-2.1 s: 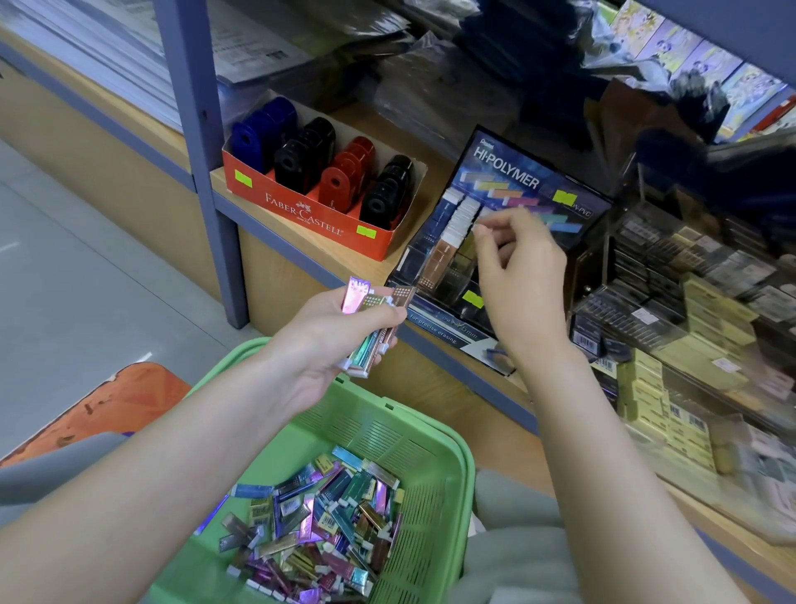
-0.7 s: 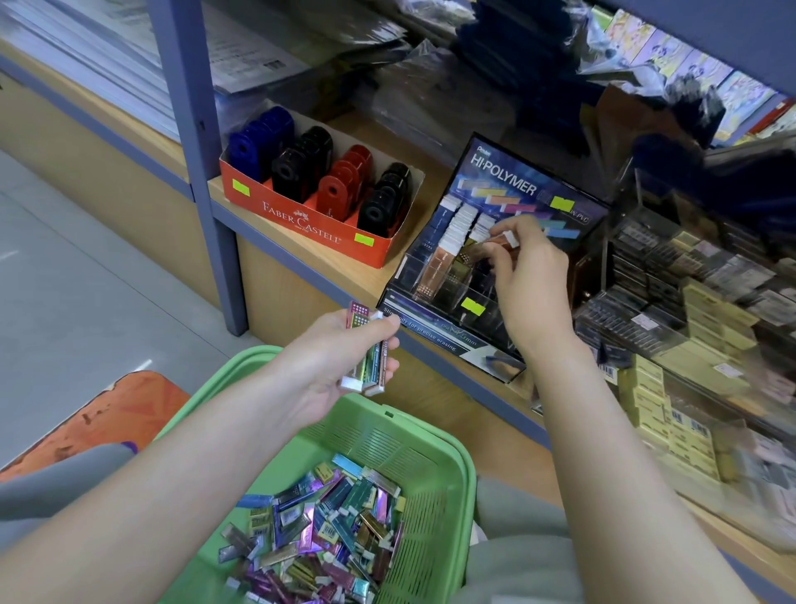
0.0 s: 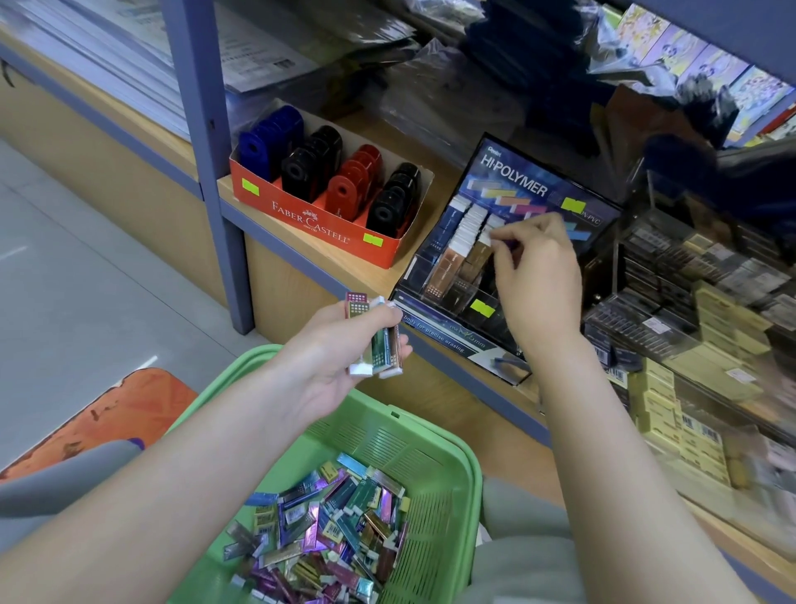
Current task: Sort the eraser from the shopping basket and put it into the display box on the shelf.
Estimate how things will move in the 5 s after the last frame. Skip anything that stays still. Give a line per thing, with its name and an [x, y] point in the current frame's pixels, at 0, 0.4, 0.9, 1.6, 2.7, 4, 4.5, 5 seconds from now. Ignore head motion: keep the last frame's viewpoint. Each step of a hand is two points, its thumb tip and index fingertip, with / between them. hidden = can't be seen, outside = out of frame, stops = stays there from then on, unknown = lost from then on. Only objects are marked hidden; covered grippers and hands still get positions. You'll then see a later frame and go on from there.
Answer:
copper eraser: [392, 349] [389, 301] [435, 265] [501, 248] hidden [479, 259] stops
teal eraser: [381, 345] [359, 305] [385, 329] [387, 338] [390, 327] [589, 241] [581, 254] [511, 224]
gold eraser: hidden [331, 301] [364, 326] [366, 347] [364, 347] [367, 339] [381, 346] [383, 343]
pink eraser: [357, 311] hidden hidden [366, 301] [375, 299] [374, 290] [380, 304] [383, 304]
left hand: [406, 312]/[398, 313] [380, 274]/[378, 277] [416, 305]/[410, 302] [398, 320]/[401, 311] [396, 312]/[405, 314] [385, 300]/[390, 302] [406, 303]/[403, 303] [408, 301]/[405, 303]
right hand: [500, 237]/[494, 227] [386, 297]/[385, 311] [448, 249]/[440, 255] [498, 238]/[506, 234] [441, 252]/[436, 252] [600, 238]/[598, 235] [592, 245]/[589, 240] [518, 213]/[514, 212]

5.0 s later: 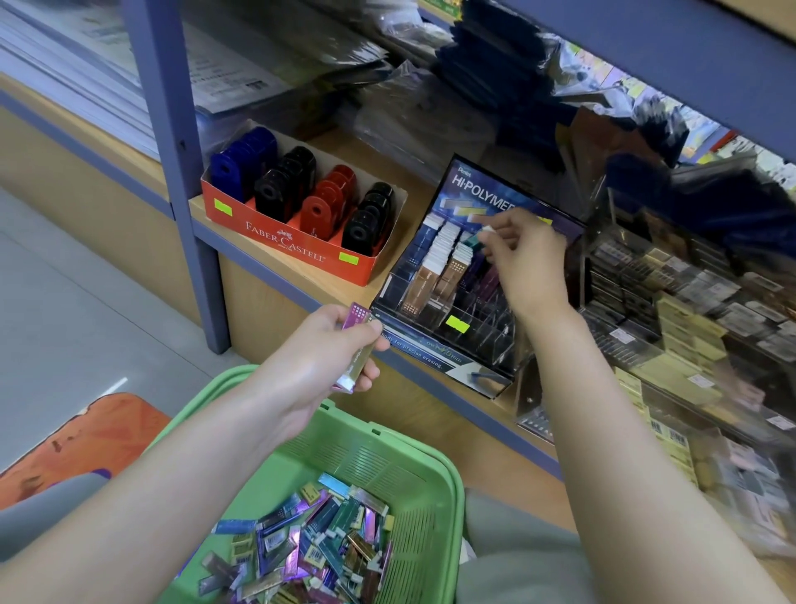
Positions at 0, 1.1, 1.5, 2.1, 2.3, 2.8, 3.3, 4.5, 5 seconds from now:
gold eraser: [357, 361] [365, 328] [356, 346] [387, 339] [482, 274] [463, 259] [452, 271] [450, 285] [450, 285]
pink eraser: [356, 321] [343, 331] [345, 311] [345, 301] [345, 326] [348, 340] [358, 333] [356, 311] [359, 308]
left hand: [381, 318]/[378, 320] [377, 291]/[382, 298] [377, 292]/[389, 319] [388, 298]/[389, 300] [359, 303]/[381, 295] [361, 317]/[383, 309] [376, 311]/[381, 299] [364, 302]/[368, 303] [368, 298]/[372, 302]
right hand: [486, 229]/[482, 228] [445, 254]/[427, 256] [372, 327]/[382, 316] [380, 344]/[384, 347] [484, 270]/[493, 266] [474, 248]/[466, 239] [452, 266]/[458, 250] [503, 264]/[501, 253] [520, 252]/[526, 242]

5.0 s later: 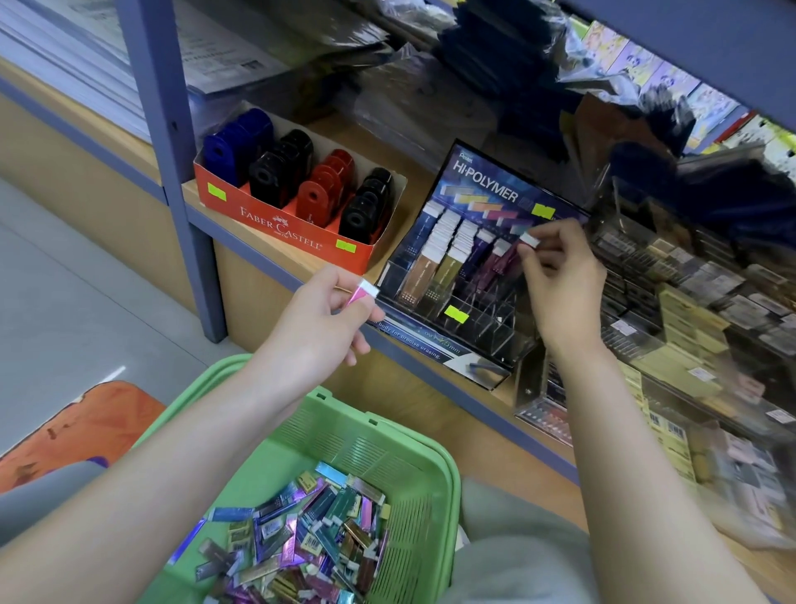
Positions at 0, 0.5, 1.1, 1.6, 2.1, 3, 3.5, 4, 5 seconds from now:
pink eraser: [359, 299] [369, 306] [385, 321] [529, 275] [496, 272] [492, 280] stops
left hand: [368, 288]/[373, 293] [380, 297]/[384, 298] [400, 325]/[401, 314] [435, 312]/[445, 281] [459, 280]/[468, 240] [298, 401]/[306, 372] [123, 489]/[116, 425] [134, 496]/[124, 445] [207, 474]/[205, 482]
right hand: [524, 244]/[530, 233] [504, 261]/[501, 250] [396, 335]/[392, 322] [552, 265]/[546, 265] [508, 258]/[509, 250] [401, 378]/[394, 371] [277, 544]/[274, 519] [295, 594]/[283, 569] [264, 503]/[266, 487]

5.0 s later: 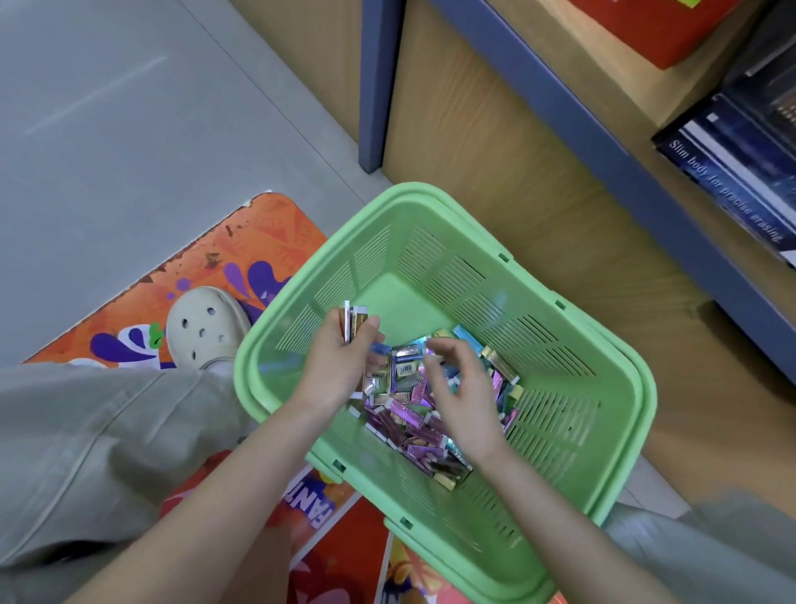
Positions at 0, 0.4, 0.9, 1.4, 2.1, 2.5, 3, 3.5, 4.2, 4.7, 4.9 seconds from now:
brown eraser: hidden hidden [474, 399] [460, 380] [543, 378] outside outside outside outside outside outside
light blue eraser: hidden hidden hidden [429, 362] [488, 323] [666, 246] [698, 159] [738, 147] [756, 128] outside outside
olive gold eraser: hidden hidden hidden hidden hidden hidden [636, 174] [673, 159] [688, 138] [732, 138] [762, 127]
copper eraser: hidden hidden hidden hidden hidden [521, 357] [555, 291] [590, 279] [599, 265] [619, 264] [644, 266]
orange copper eraser: hidden hidden hidden hidden [441, 327] [584, 229] [612, 149] [651, 134] [664, 111] [710, 100] [737, 96]
left hand: [373, 312]/[370, 319] [387, 336]/[381, 344] [380, 336]/[376, 345] [378, 349]/[381, 361] [489, 332]/[471, 339] [682, 255]/[619, 239] [706, 164]/[678, 188] [759, 149]/[711, 162] [774, 127]/[721, 135] outside/[791, 152] outside/[788, 170]
right hand: [423, 356]/[422, 341] [437, 429]/[479, 388] [470, 408]/[475, 391] [442, 381]/[437, 373] [497, 354]/[490, 363] outside outside outside outside outside outside

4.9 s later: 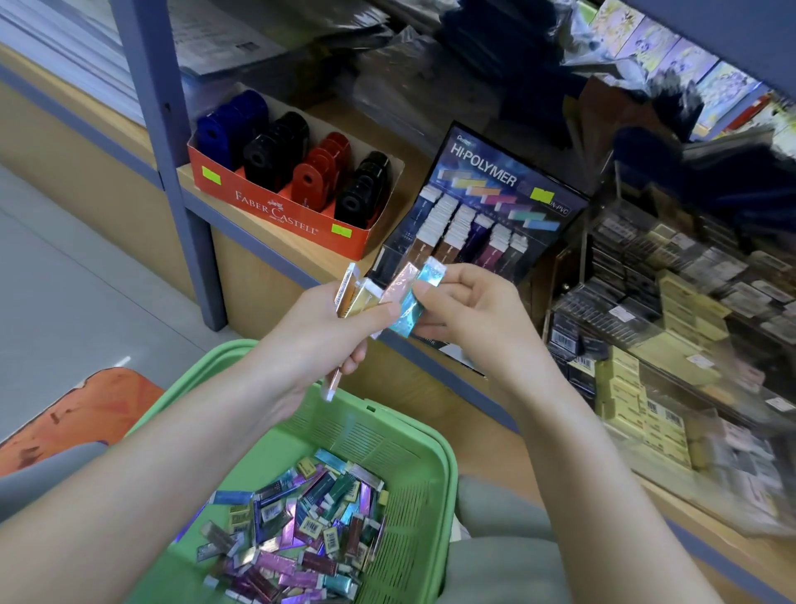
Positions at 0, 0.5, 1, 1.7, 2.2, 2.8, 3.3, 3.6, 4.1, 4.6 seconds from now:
light blue eraser: [418, 298] [573, 261] [556, 247] [485, 211] [474, 214] hidden hidden hidden hidden hidden
rose gold eraser: [396, 293] [402, 298] [406, 298] [404, 284] [401, 280] [394, 286] [475, 238] [466, 236] [438, 267] hidden
olive gold eraser: [363, 301] [370, 304] [375, 302] [372, 292] [368, 289] [353, 280] [358, 280] [358, 311] [365, 298] [396, 298]
copper eraser: [333, 380] [342, 382] [346, 380] [343, 373] [341, 369] [324, 359] [331, 361] [348, 361] [337, 356] [334, 356]
orange copper eraser: [346, 290] [354, 293] [360, 291] [354, 280] [351, 276] [333, 267] [340, 271] [340, 270] [339, 265] [349, 275]
left hand: [402, 299]/[384, 318] [407, 312]/[389, 305] [408, 311]/[379, 296] [402, 296]/[386, 288] [400, 293]/[382, 286] [388, 277]/[379, 287] [393, 267]/[375, 285] [374, 292]/[373, 295] [369, 288]/[374, 294] [397, 287]/[399, 283]
right hand: [415, 282]/[412, 285] [567, 248]/[569, 243] [569, 239]/[561, 231] [487, 206]/[479, 190] [498, 220]/[467, 202] [414, 283]/[410, 285] [453, 244]/[476, 230] [467, 227]/[484, 223] [444, 258]/[456, 243] [423, 248]/[416, 269]

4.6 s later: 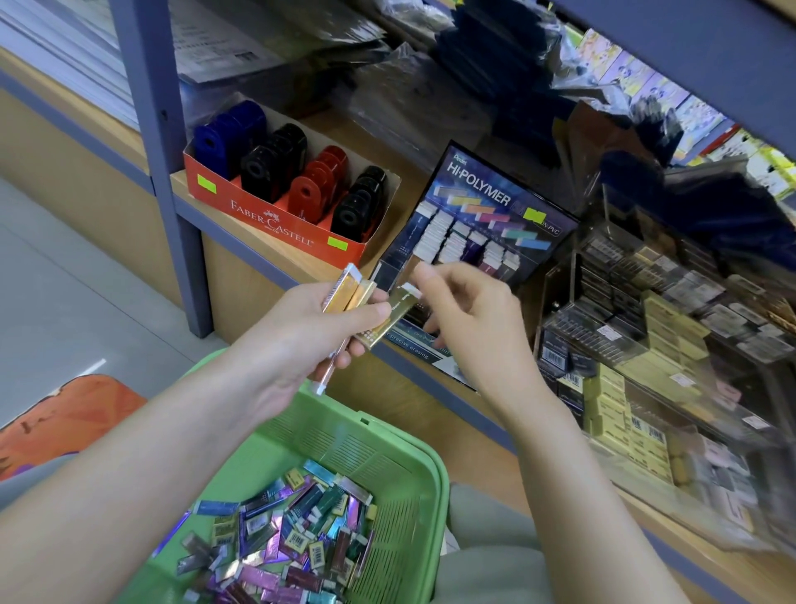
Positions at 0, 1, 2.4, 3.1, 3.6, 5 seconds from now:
olive gold eraser: [388, 315] [453, 268] hidden [423, 293] [423, 293] hidden
copper eraser: [325, 372] [332, 366] [417, 270] [453, 263] [441, 271] [425, 278]
shiny gold eraser: [357, 303] [342, 308] [318, 303] [316, 310] [314, 312] [350, 349]
orange copper eraser: [341, 291] [325, 283] [299, 280] [296, 286] [295, 287] [326, 299]
left hand: [389, 304]/[391, 300] [362, 296]/[367, 294] [345, 294]/[346, 279] [345, 306]/[341, 295] [342, 308]/[339, 297] [346, 299]/[366, 319]
right hand: [416, 267]/[409, 287] [458, 254]/[462, 244] [435, 265]/[429, 272] [452, 253]/[461, 249] [432, 268]/[440, 264] [349, 358]/[353, 329]

